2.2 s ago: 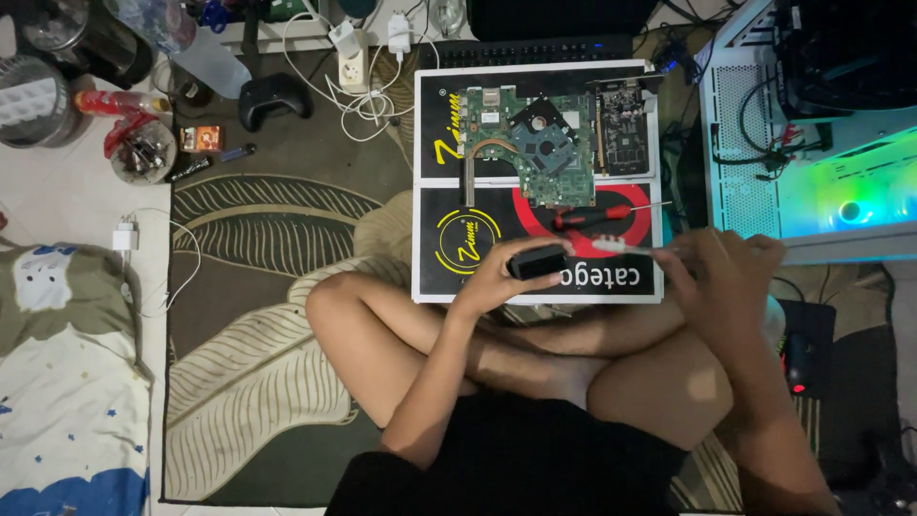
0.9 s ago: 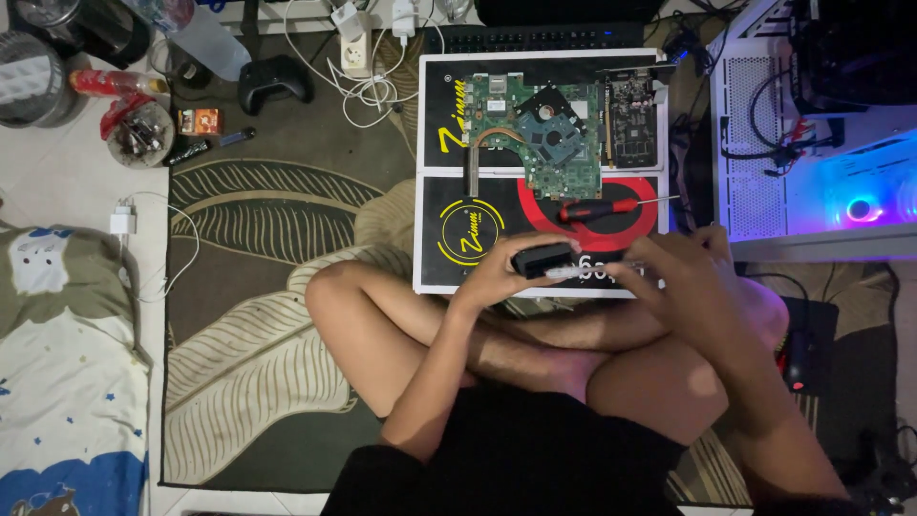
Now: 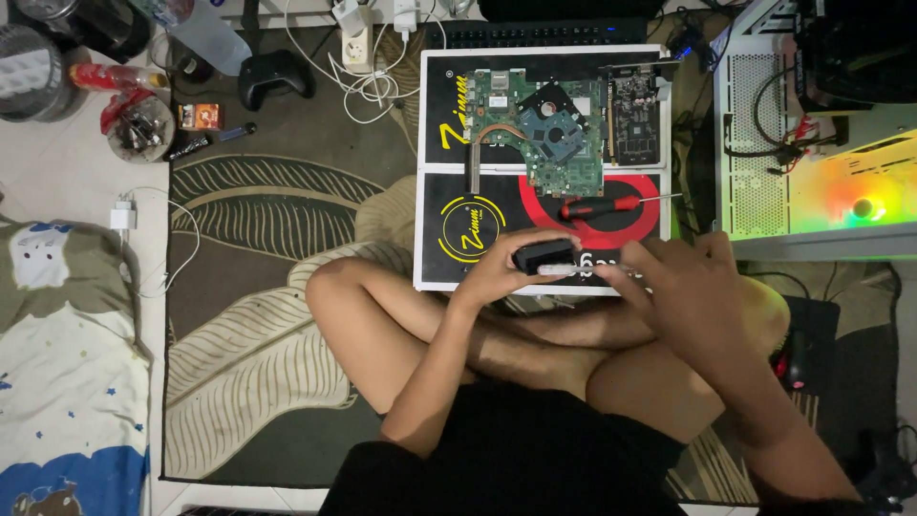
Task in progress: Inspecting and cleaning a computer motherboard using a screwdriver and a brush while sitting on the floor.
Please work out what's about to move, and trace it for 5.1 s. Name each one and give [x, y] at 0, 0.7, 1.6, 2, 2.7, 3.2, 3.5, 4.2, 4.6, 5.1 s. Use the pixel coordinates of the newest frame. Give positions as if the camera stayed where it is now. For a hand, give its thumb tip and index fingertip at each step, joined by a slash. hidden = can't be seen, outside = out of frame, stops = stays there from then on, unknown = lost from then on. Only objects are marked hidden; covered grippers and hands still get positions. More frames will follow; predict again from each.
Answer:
black finned heatsink: [545, 257] [521, 227] [527, 236] [530, 227] [529, 230] [538, 218] [533, 225] stops
orange-handled toothbrush: [608, 269] [641, 274] [599, 221] [569, 272] [610, 205] [574, 261] [579, 245] [600, 206] [580, 234] [575, 254]
left hand: [558, 282]/[574, 243] [540, 227]/[533, 193] [523, 183]/[543, 219] [519, 183]/[561, 199] [529, 178]/[548, 212] [531, 180]/[549, 202] [524, 184]/[549, 213] [532, 181]/[545, 194] [533, 183]/[549, 200] [528, 181]/[543, 203]
right hand: [606, 275]/[632, 261] [652, 285]/[650, 276] [575, 235]/[598, 240] [559, 269]/[574, 264] [597, 206]/[616, 210] [559, 252]/[587, 265] [568, 248]/[594, 252] [581, 210]/[611, 206] [572, 238]/[590, 244] [561, 253]/[582, 262]

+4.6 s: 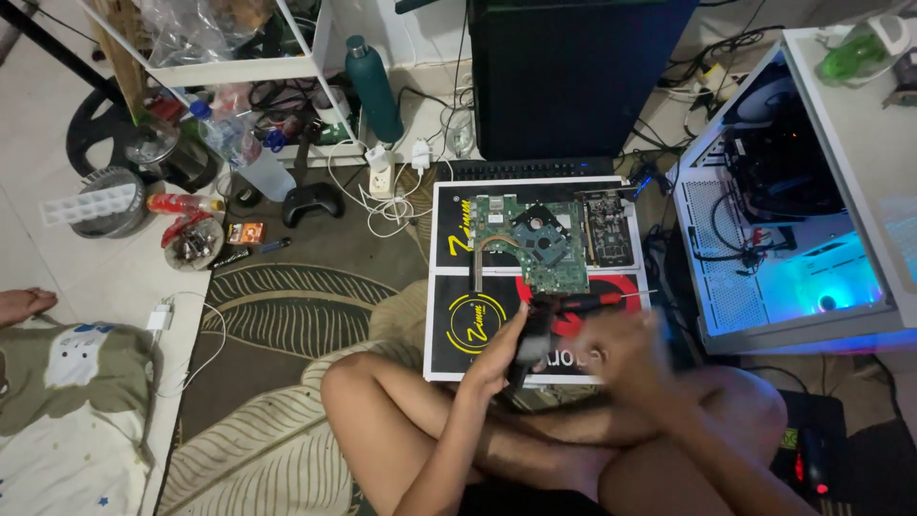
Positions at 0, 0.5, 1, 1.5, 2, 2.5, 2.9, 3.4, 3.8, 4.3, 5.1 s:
orange-handled toothbrush: [573, 345] [571, 364] [591, 331] [564, 368] [592, 319] [586, 319] [583, 318] [584, 322] [587, 319] [569, 373] [560, 385]
left hand: [531, 305]/[546, 321] [527, 303]/[541, 322] [522, 296]/[539, 332] [521, 303]/[553, 320] [526, 300]/[539, 334] [526, 298]/[543, 335] [525, 298]/[541, 336] [530, 298]/[546, 336] [531, 304]/[541, 316] [529, 311]/[549, 325] [534, 300]/[532, 303]
right hand: [566, 349]/[582, 354] [558, 363]/[578, 371] [576, 331]/[600, 338] [554, 370]/[569, 368] [580, 321]/[603, 325] [575, 318]/[595, 326] [567, 319]/[593, 321] [566, 323]/[596, 330] [573, 320]/[598, 318] [551, 370]/[575, 371] [538, 377]/[565, 370]

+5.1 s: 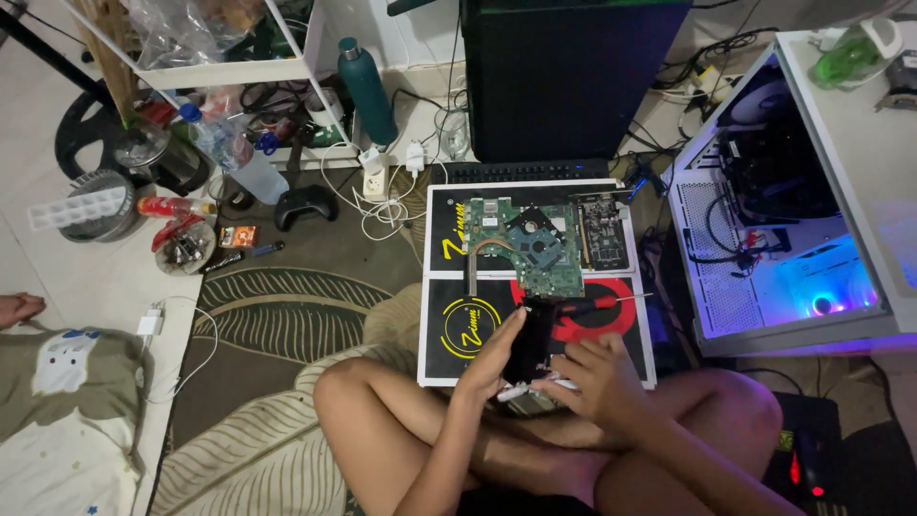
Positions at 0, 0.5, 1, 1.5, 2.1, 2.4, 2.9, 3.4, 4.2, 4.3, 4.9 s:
orange-handled toothbrush: [555, 384] [566, 365] [588, 322] [571, 355] [589, 314] [584, 322] [570, 347] [571, 345] [585, 319] [557, 369] [575, 332]
left hand: [528, 299]/[526, 303] [522, 313]/[534, 307] [525, 306]/[533, 302] [530, 286]/[527, 290] [529, 297]/[534, 296] [521, 287]/[545, 312] [518, 293]/[546, 318] [529, 286]/[537, 308] [520, 288]/[548, 318] stops
right hand: [532, 376]/[559, 369] [558, 363]/[575, 362] [573, 322]/[601, 323] [556, 359]/[582, 358] [577, 319]/[606, 324] [576, 322]/[593, 328] [558, 349]/[578, 358] [563, 345]/[579, 355] [571, 317]/[595, 327] [535, 365]/[563, 364] [563, 333]/[582, 343]

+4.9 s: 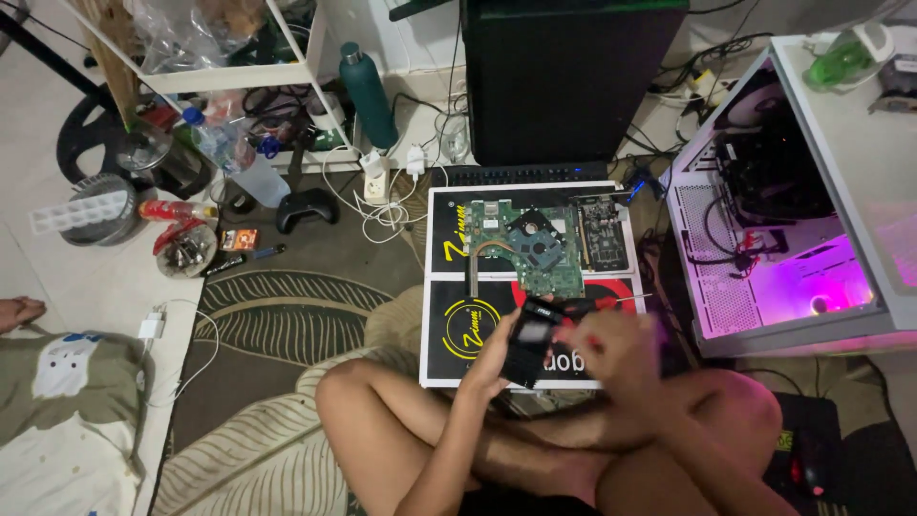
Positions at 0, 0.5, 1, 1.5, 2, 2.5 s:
orange-handled toothbrush: [575, 334] [567, 336] [556, 360] [571, 322] [554, 371] [574, 326]
left hand: [520, 298]/[548, 318] [522, 304]/[539, 312] [522, 311]/[531, 304] [522, 310]/[534, 299] [519, 319]/[538, 319] [521, 310]/[529, 303]
right hand: [563, 335]/[581, 346] [556, 342]/[575, 346] [537, 363]/[563, 366] [559, 321]/[583, 329] [540, 373]/[554, 347] [560, 330]/[589, 330]

